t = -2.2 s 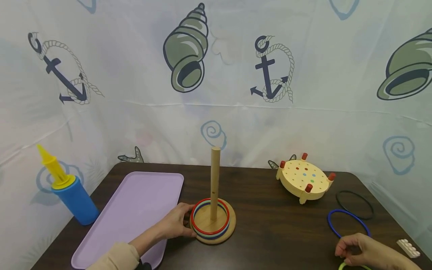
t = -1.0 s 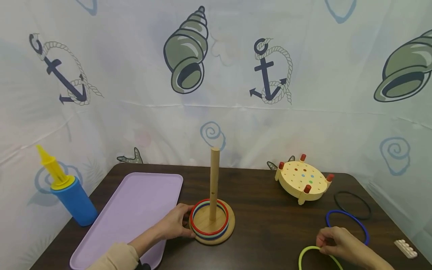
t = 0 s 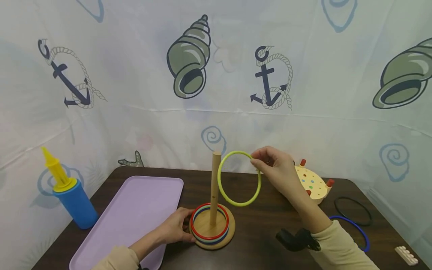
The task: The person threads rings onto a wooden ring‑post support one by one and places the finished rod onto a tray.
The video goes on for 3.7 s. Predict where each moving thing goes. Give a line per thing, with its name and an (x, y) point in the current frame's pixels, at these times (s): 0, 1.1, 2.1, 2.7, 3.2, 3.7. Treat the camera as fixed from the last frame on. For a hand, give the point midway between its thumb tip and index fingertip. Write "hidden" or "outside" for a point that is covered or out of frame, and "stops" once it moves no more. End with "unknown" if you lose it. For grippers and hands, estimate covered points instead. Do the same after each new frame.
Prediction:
yellow-green ring: (239, 178) (213, 211) (210, 220) stops
right hand: (247, 160) (219, 196) (215, 204) (216, 205) (233, 204) (281, 208)

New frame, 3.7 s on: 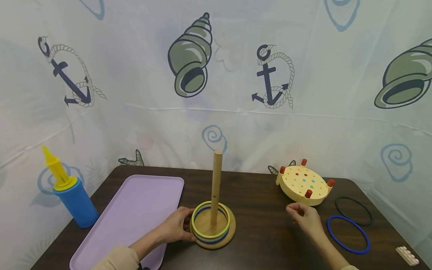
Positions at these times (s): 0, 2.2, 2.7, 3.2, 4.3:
blue ring: (348, 235) hidden (311, 230) (281, 198) (220, 175)

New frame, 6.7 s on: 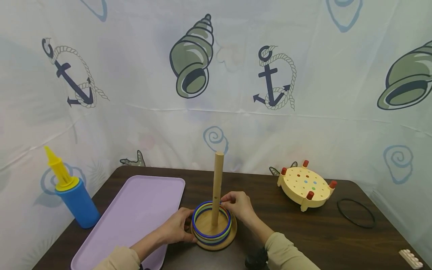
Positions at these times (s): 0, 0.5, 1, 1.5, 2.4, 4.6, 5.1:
right hand: (217, 203) (223, 202) (242, 199) (292, 192) (367, 210) unknown

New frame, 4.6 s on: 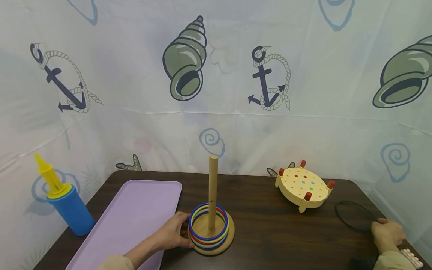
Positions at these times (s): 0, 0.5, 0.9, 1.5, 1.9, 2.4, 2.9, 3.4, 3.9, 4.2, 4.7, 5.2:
black ring: hidden hidden hidden (329, 171) (301, 166) (265, 164) (236, 166) (219, 173) (215, 183) (214, 192) (212, 208) (212, 216)

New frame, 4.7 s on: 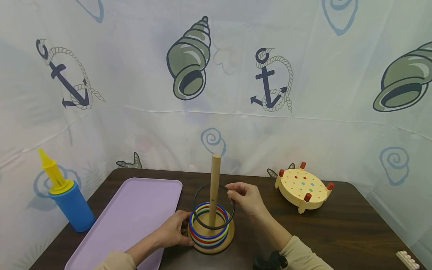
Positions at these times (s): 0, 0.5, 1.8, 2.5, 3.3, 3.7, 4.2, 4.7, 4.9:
black ring: (214, 206) (213, 214) (210, 218) stops
right hand: (222, 190) (219, 197) (214, 201) (214, 202) (213, 203) (213, 203) (213, 204) (215, 201) (217, 198)

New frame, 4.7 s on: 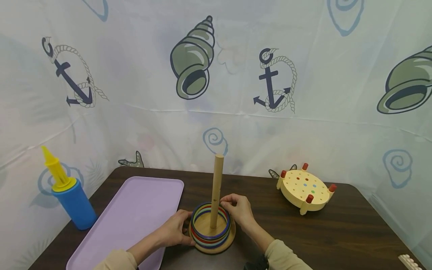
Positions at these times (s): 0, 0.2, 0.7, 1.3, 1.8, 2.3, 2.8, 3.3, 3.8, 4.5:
yellow-green ring: (211, 225) (211, 225) (211, 225) (209, 225) (211, 226) (217, 225) (226, 218) (234, 210) (236, 208) (231, 209)
blue ring: (211, 221) (211, 221) (211, 221) (209, 222) (212, 222) (217, 221) (226, 214) (235, 207) (237, 205) (232, 207)
black ring: (211, 218) (210, 219) (210, 219) (210, 220) (212, 220) (218, 219) (227, 212) (235, 205) (237, 203) (233, 204)
wooden ring post with stacked rings: (214, 214) (214, 214) (214, 215) (213, 215) (216, 213) (222, 211) (232, 205) (240, 197) (242, 196) (237, 199)
lilac plastic tray: (132, 221) (132, 221) (132, 221) (132, 221) (132, 221) (133, 224) (144, 222) (179, 220) (215, 220) (224, 223)
left hand: (190, 228) (190, 229) (182, 222) (129, 215) (82, 234) (79, 242) (94, 242) (134, 236) (173, 235) (185, 237)
right hand: (216, 201) (218, 198) (210, 201) (207, 202) (210, 200) (216, 198) (227, 193) (236, 185) (238, 183) (232, 185)

